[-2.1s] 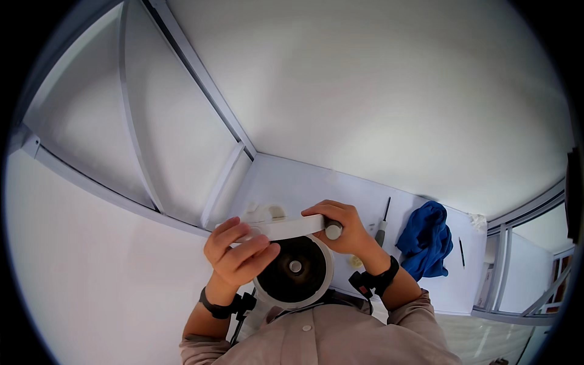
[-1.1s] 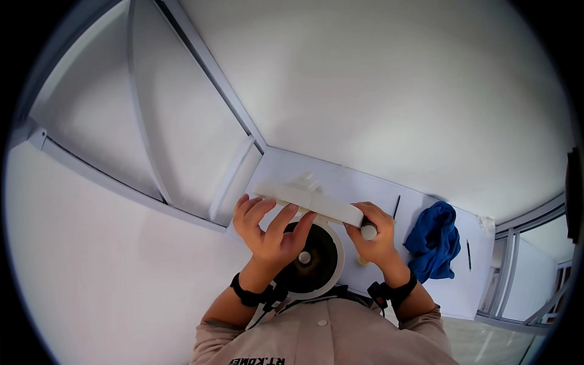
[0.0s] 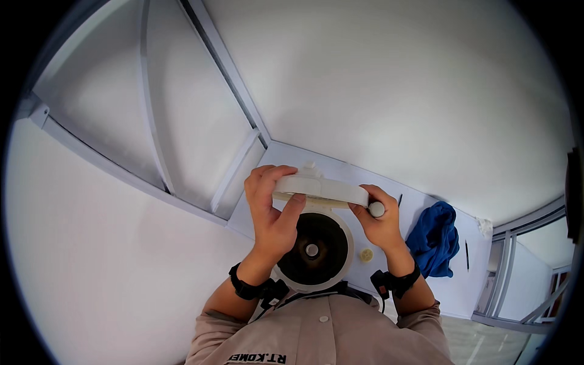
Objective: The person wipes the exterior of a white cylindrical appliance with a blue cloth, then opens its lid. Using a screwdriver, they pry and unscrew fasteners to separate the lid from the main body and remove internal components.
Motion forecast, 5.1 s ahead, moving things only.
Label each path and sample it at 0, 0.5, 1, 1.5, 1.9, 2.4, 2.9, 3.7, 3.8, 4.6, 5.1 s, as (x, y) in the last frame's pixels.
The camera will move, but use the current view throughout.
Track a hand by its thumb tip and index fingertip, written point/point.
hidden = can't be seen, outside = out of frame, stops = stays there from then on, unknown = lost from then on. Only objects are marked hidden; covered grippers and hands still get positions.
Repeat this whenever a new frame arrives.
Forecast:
white cylindrical appliance body: (312, 250) (311, 251) (311, 251) (311, 251) (311, 251) (311, 251) (311, 251) (318, 250) (319, 250) (327, 250) (326, 247)
gray flathead screwdriver with silver shaft: (375, 207) (372, 213) (396, 294) (359, 281) (355, 279) (357, 282) (358, 281) (371, 264) (372, 264) (350, 271) (376, 252)
left hand: (297, 196)/(292, 171) (304, 194)/(297, 168) (307, 196)/(299, 171) (305, 194)/(300, 169) (304, 197)/(302, 171) (311, 196)/(317, 172) (305, 192)/(308, 174) (300, 187)/(304, 173) (299, 187)/(304, 173) (302, 190)/(307, 175) (309, 197)/(311, 179)
right hand: (351, 205)/(353, 191) (354, 207)/(360, 184) (385, 322)/(403, 284) (337, 306)/(356, 276) (331, 303)/(351, 280) (335, 303)/(354, 284) (335, 297)/(355, 283) (346, 280)/(368, 266) (348, 281)/(369, 267) (327, 279)/(351, 274) (361, 257)/(373, 253)

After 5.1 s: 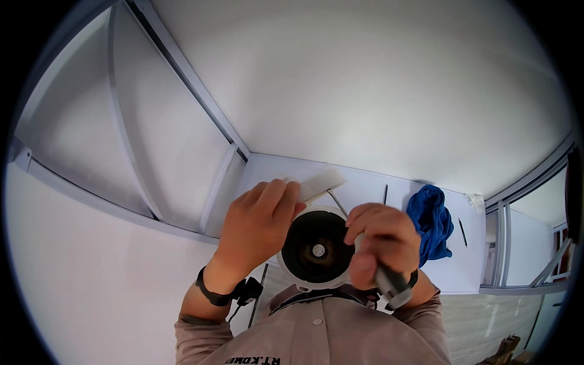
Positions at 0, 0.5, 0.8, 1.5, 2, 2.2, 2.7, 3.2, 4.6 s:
white round outer lid: (308, 187) (312, 198) (305, 188) (298, 184) (297, 181) (297, 180) (297, 175) (295, 177) (293, 179)
gray flathead screwdriver with silver shaft: (367, 248) (394, 195) (381, 231) (375, 217) (367, 218) (343, 234) (370, 173) (361, 145) (355, 140)
left hand: (294, 204)/(293, 186) (293, 214)/(298, 195) (280, 201)/(281, 183) (290, 197)/(281, 168) (289, 192)/(279, 165) (287, 188)/(278, 162) (292, 185)/(284, 161) (291, 190)/(279, 164) (284, 175)/(275, 168)
right hand: (353, 256)/(365, 249) (405, 168)/(403, 188) (381, 232)/(380, 231) (394, 225)/(383, 219) (360, 220)/(368, 222) (333, 234)/(350, 238) (366, 160)/(378, 171) (344, 126)/(362, 140) (325, 126)/(344, 145)

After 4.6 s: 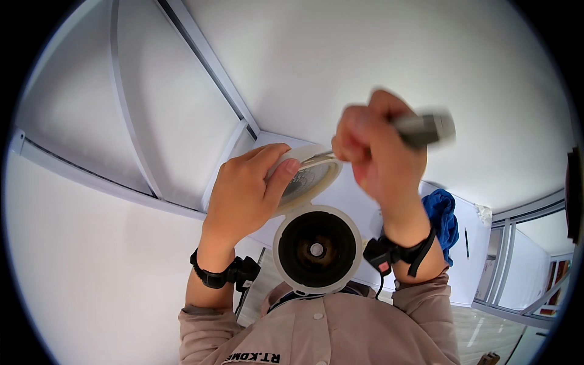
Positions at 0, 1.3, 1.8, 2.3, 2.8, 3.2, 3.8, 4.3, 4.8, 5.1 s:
white round outer lid: (305, 171) (329, 191) (325, 184) (317, 195) (319, 198) (318, 213) (296, 217) (290, 219) (322, 195) (325, 186)
white cylindrical appliance body: (317, 249) (327, 254) (319, 254) (319, 254) (319, 254) (308, 258) (298, 258) (298, 260) (307, 251) (308, 243)
gray flathead screwdriver with silver shaft: (383, 141) (391, 155) (359, 253) (409, 175) (396, 148) (412, 183) (382, 224) (359, 225) (384, 238) (383, 245)
left hand: (295, 165)/(285, 156) (324, 197)/(321, 178) (318, 193)/(310, 174) (313, 204)/(307, 183) (312, 210)/(311, 184) (307, 220)/(315, 195) (280, 223)/(282, 198) (281, 233)/(273, 206) (313, 192)/(304, 171) (312, 195)/(293, 175)
right hand: (351, 119)/(370, 143) (347, 152)/(378, 168) (341, 246)/(351, 252) (396, 156)/(416, 170) (365, 140)/(395, 150) (386, 169)/(410, 181) (360, 210)/(360, 199) (333, 224)/(326, 202) (359, 226)/(361, 208) (366, 228)/(375, 208)

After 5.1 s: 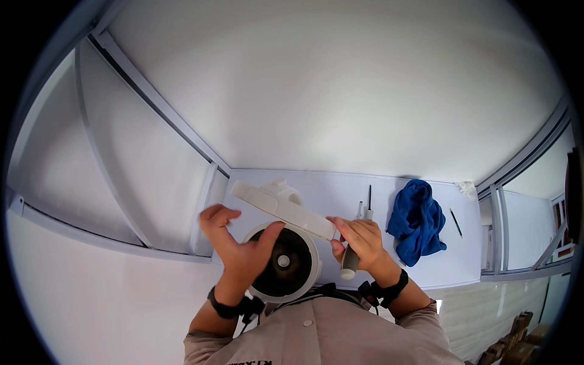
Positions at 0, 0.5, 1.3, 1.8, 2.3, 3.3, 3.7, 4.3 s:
white round outer lid: (285, 208) (279, 213) (276, 223) (267, 224) (267, 211) (267, 219) (269, 211) (263, 202)
white cylindrical appliance body: (281, 262) (265, 259) (263, 267) stops
gray flathead screwdriver with silver shaft: (353, 248) (345, 252) (343, 253) (324, 247) (306, 246) (327, 240) (331, 223) (294, 286)
left hand: (272, 218)/(251, 205) (318, 250)/(314, 241) (309, 253)/(313, 249) (314, 252)/(310, 251) (323, 255)/(312, 246) (267, 244)/(255, 232) (256, 212)/(246, 188) (247, 197)/(230, 177)
right hand: (334, 237)/(334, 216) (332, 244)/(327, 223) (325, 247)/(324, 225) (310, 247)/(283, 226) (299, 237)/(271, 215) (319, 230)/(281, 212) (317, 215)/(295, 198) (278, 308)/(284, 289)

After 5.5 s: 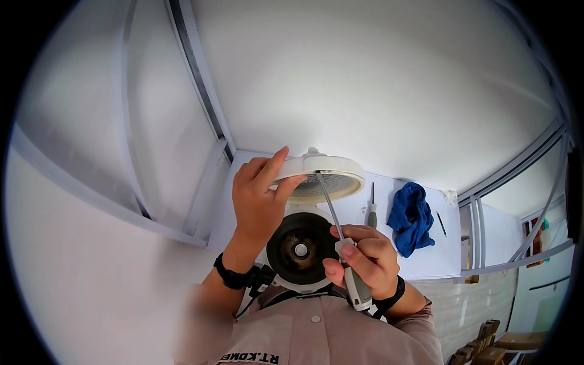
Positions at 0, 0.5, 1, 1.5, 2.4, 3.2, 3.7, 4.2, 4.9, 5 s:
white round outer lid: (317, 175) (311, 175) (306, 181) (315, 199) (320, 220) (321, 219) (270, 198) (238, 198) (223, 202) (224, 203)
white cylindrical appliance body: (303, 249) (307, 251) (309, 250) (311, 248) (322, 259) (322, 259) (315, 247) (314, 248) (310, 229) (308, 225)
gray flathead screwdriver with silver shaft: (347, 251) (351, 246) (341, 238) (342, 264) (428, 256) (383, 254) (377, 261) (369, 262) (354, 255) (353, 252)
left hand: (297, 177)/(285, 150) (292, 181)/(277, 160) (291, 194)/(278, 175) (310, 217)/(293, 197) (316, 253)/(307, 216) (312, 257)/(302, 209) (244, 235)/(229, 195) (193, 222)/(205, 199) (170, 238)/(183, 208) (169, 239)/(183, 208)
right hand: (314, 262)/(340, 248) (334, 259)/(360, 231) (326, 265)/(345, 225) (342, 303)/(355, 277) (415, 259)/(420, 250) (354, 251)/(354, 237) (355, 264)/(350, 256) (355, 269)/(346, 257) (332, 267)/(337, 242) (330, 264)/(335, 238)

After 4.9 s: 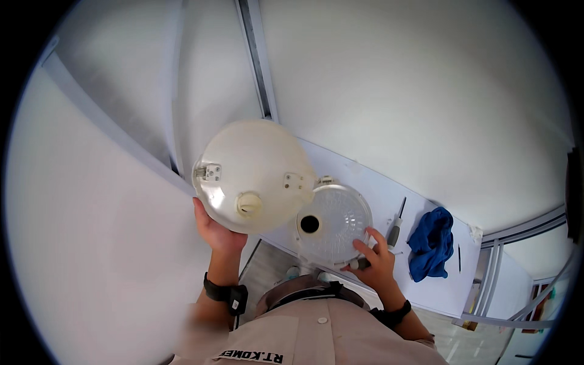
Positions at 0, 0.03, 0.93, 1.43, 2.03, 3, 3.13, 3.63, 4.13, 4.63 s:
white round outer lid: (254, 176) (254, 177) (346, 243) (355, 254) (347, 256) (366, 248) (370, 248) (353, 240) (347, 245) (366, 244)
white cylindrical appliance body: (332, 225) (331, 221) (314, 172) stops
gray flathead screwdriver with silver shaft: (367, 262) (366, 259) (441, 227) (425, 245) (413, 233) (436, 242) (436, 242) (436, 242) (445, 241) (454, 239)
gray screwdriver with black shaft: (398, 223) (398, 223) (398, 223) (398, 223) (398, 223) (428, 230) (431, 243) (402, 247) (416, 225) (436, 230)
blue cloth: (431, 243) (431, 243) (431, 243) (431, 243) (431, 243) (431, 243) (431, 243) (431, 243) (437, 241) (455, 242)
left hand: (192, 198)/(213, 172) (191, 198)/(213, 172) (294, 220)/(319, 216) (327, 226)/(344, 230) (314, 231)/(332, 233) (338, 228)/(352, 229) (344, 227)/(357, 229) (317, 221)/(336, 219) (310, 224)/(330, 223) (337, 222)/(354, 223)
right hand: (343, 269)/(354, 245) (342, 265)/(354, 241) (431, 217)/(428, 214) (404, 244)/(415, 241) (397, 232)/(410, 221) (428, 248)/(432, 236) (433, 262)/(437, 250) (395, 263)/(393, 256) (403, 239)/(408, 233) (426, 248)/(431, 239)

